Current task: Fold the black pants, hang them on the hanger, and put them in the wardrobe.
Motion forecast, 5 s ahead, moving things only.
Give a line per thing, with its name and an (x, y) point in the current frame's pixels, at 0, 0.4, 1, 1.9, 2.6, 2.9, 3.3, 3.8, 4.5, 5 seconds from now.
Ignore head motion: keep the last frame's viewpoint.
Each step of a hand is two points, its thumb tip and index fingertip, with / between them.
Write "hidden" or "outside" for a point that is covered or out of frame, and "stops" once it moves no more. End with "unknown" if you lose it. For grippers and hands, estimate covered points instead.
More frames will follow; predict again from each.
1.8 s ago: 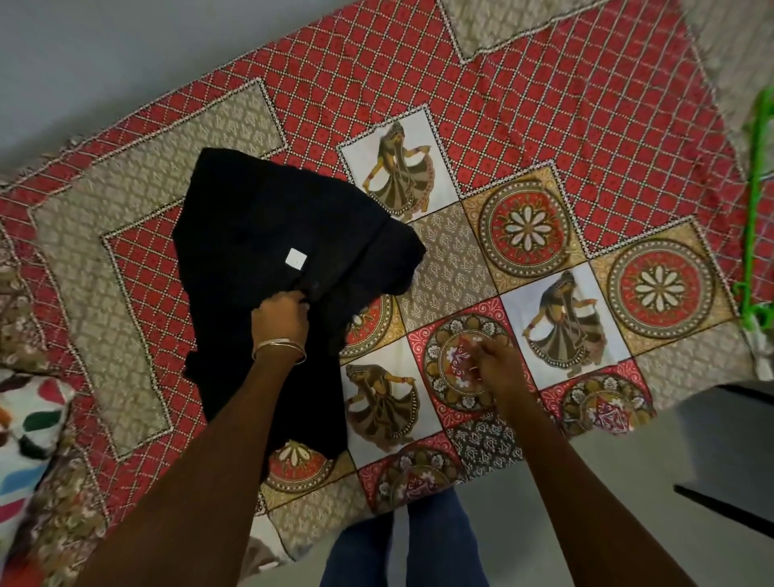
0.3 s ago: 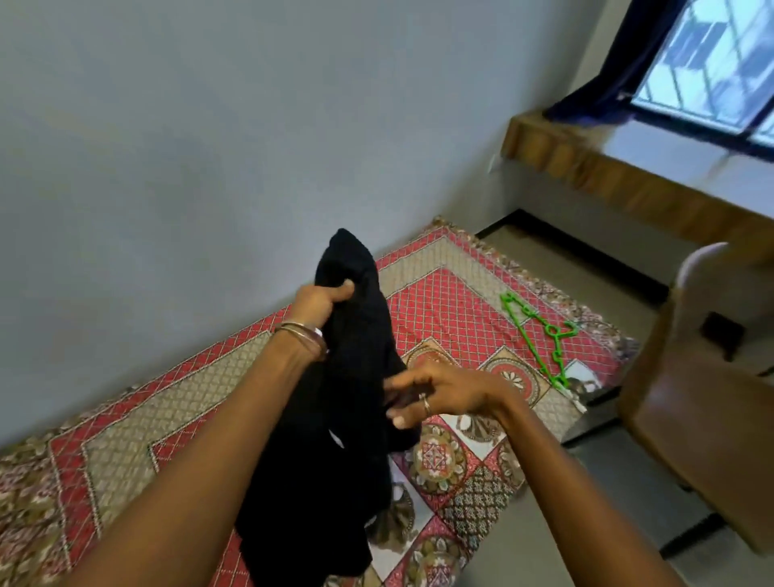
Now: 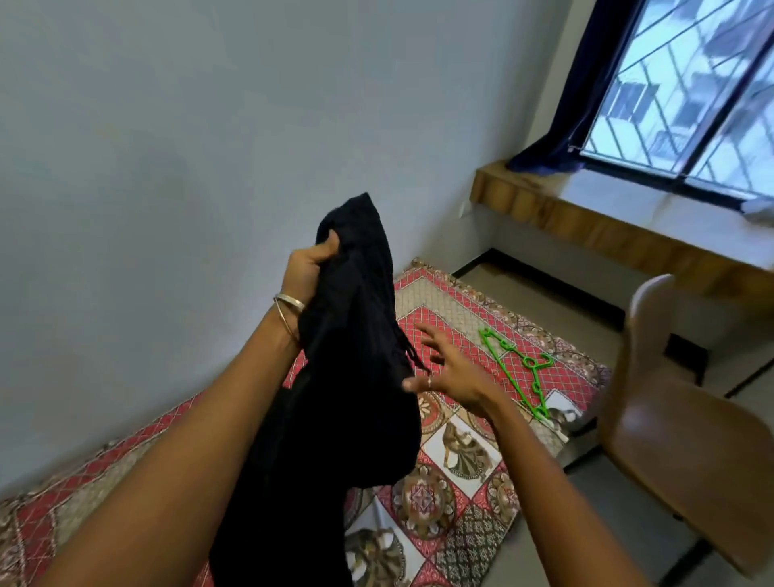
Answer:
black pants with white tag: (345, 399) (359, 365) (418, 356) (409, 313) (444, 340) (441, 313) (457, 297) (465, 285) (464, 258) (458, 264)
left hand: (339, 235)/(367, 241) (341, 125)/(400, 138) (442, 208)/(452, 185) (421, 142)/(388, 109) (331, 232)/(290, 214) (339, 125)/(305, 128) (399, 126)/(372, 106) (480, 125)/(453, 124) (392, 117)/(391, 96) (382, 148)/(369, 154)
right hand: (401, 387)/(410, 332) (404, 368)/(398, 282) (470, 214)/(473, 210) (516, 325)/(539, 304) (573, 221)/(570, 203) (601, 164)/(625, 130) (591, 145)/(593, 127) (490, 126)/(505, 121) (553, 158)/(543, 145) (560, 156)/(559, 159)

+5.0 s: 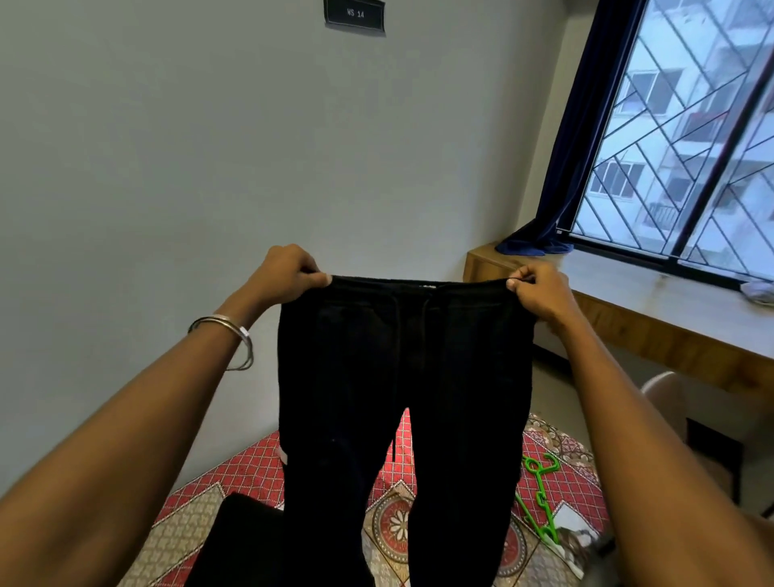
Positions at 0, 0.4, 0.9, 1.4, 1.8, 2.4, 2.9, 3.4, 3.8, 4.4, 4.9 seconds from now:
black pants with white tag: (409, 399) (395, 428) (417, 392) (392, 367) (367, 361) (417, 359) (390, 422) (349, 586) outside outside outside
left hand: (327, 280)/(316, 285) (397, 254)/(386, 256) (459, 225)/(437, 211) (482, 170)/(430, 167) (448, 163)/(403, 167) (375, 213)/(380, 192) (235, 414)/(223, 407) outside outside outside outside
right hand: (510, 284)/(508, 288) (390, 279)/(394, 264) (465, 219)/(487, 180) (456, 368)/(460, 349) (407, 405)/(425, 353) (486, 370)/(480, 361) (452, 474)/(445, 446) outside outside outside outside

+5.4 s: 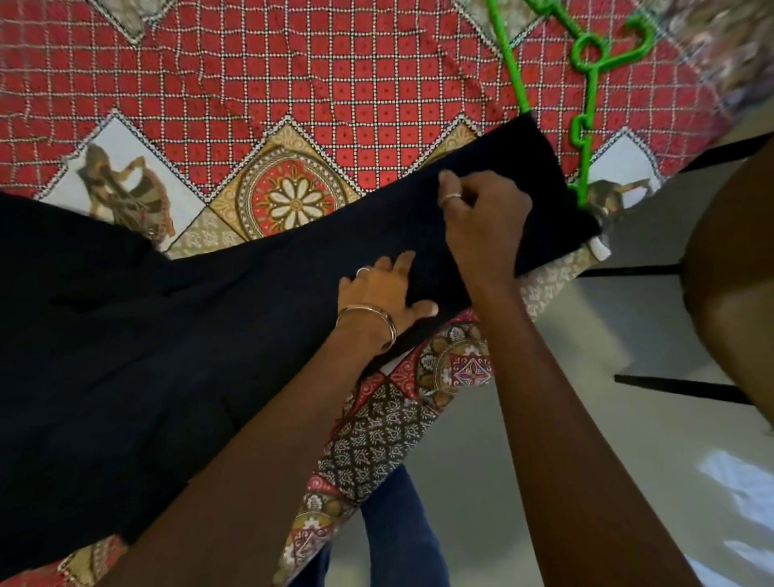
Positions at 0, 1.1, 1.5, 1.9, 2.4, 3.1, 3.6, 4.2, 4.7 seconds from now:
black pants with white tag: (284, 321) (300, 303) (305, 298) (303, 309) (309, 301) (322, 292) (305, 303) (286, 315) (136, 396)
left hand: (434, 301)/(408, 243) (137, 296)/(153, 296) (204, 245)/(240, 236) (433, 364)/(455, 321) (359, 306)/(341, 256) (271, 220)/(275, 216) (376, 315)/(358, 268) (340, 285)/(339, 270) outside
right hand: (454, 170)/(458, 211) (340, 318)/(334, 276) (471, 244)/(500, 212) (512, 203)/(506, 203) (486, 229)/(480, 200) (538, 223)/(542, 208) (463, 258)/(503, 286) (447, 251)/(463, 232) (164, 513)/(159, 458)

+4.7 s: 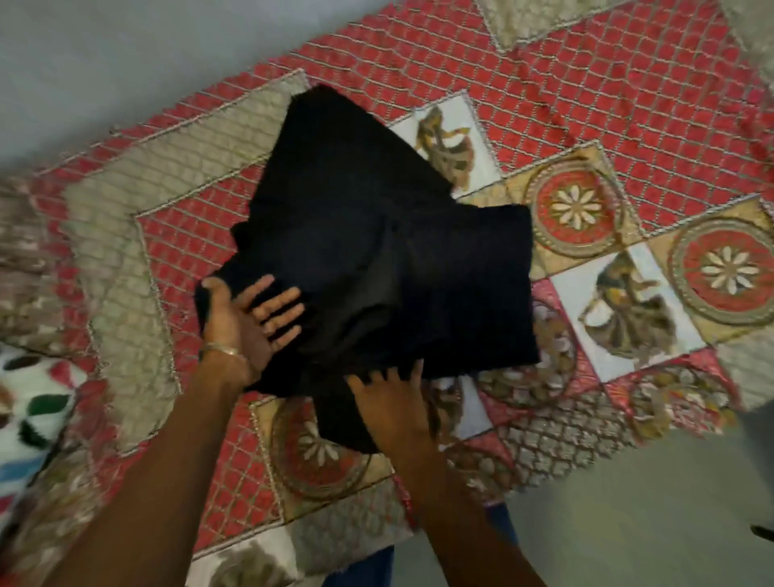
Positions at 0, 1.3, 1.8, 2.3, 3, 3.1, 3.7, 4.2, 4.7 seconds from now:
black pants with white tag: (381, 297) (240, 300) (268, 320) (287, 316) (487, 254) (560, 263) (581, 266) (624, 269) (624, 269)
left hand: (214, 276)/(278, 278) (201, 295)/(197, 270) (215, 350)/(176, 335) (206, 338)/(179, 347) (309, 212)/(300, 193) (382, 235)/(354, 225) (503, 338)/(530, 248) (649, 237)/(657, 244) (647, 207)/(652, 212)
right hand: (354, 404)/(359, 359) (334, 329)/(338, 312) (402, 329)/(451, 315) (441, 319)/(473, 330) (689, 331)/(703, 324) (705, 338)/(708, 354) (578, 343)/(613, 291) outside outside

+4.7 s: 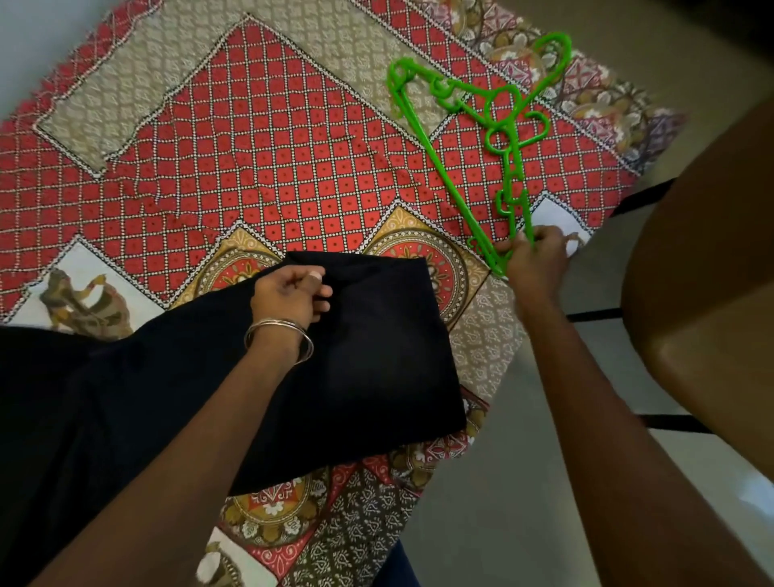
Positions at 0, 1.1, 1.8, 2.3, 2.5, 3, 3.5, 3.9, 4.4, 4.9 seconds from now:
black pants with white tag: (296, 375) (277, 384) (193, 401) (201, 402) (206, 396) (204, 406) (195, 389) (127, 409) (154, 406) (153, 405)
green plastic hanger: (481, 151) (248, 366) (254, 384) (300, 375) (306, 358) (375, 358) (332, 360) (305, 362) (315, 355) (314, 348)
left hand: (314, 273)/(324, 272) (211, 393)/(209, 374) (204, 424)/(222, 420) (286, 366)/(270, 362) (283, 369)/(283, 371) (257, 385)/(255, 382) (163, 353)/(182, 351) (1, 394)/(37, 393) (74, 405)/(63, 415) (221, 483)/(199, 406)
right hand: (521, 236)/(520, 235) (415, 404)/(438, 390) (219, 480)/(268, 410) (283, 406)/(281, 414) (296, 389)/(302, 381) (390, 384)/(387, 380) (340, 353)/(325, 361) (316, 360)/(299, 368) (336, 354)/(317, 359) (328, 354)/(318, 360)

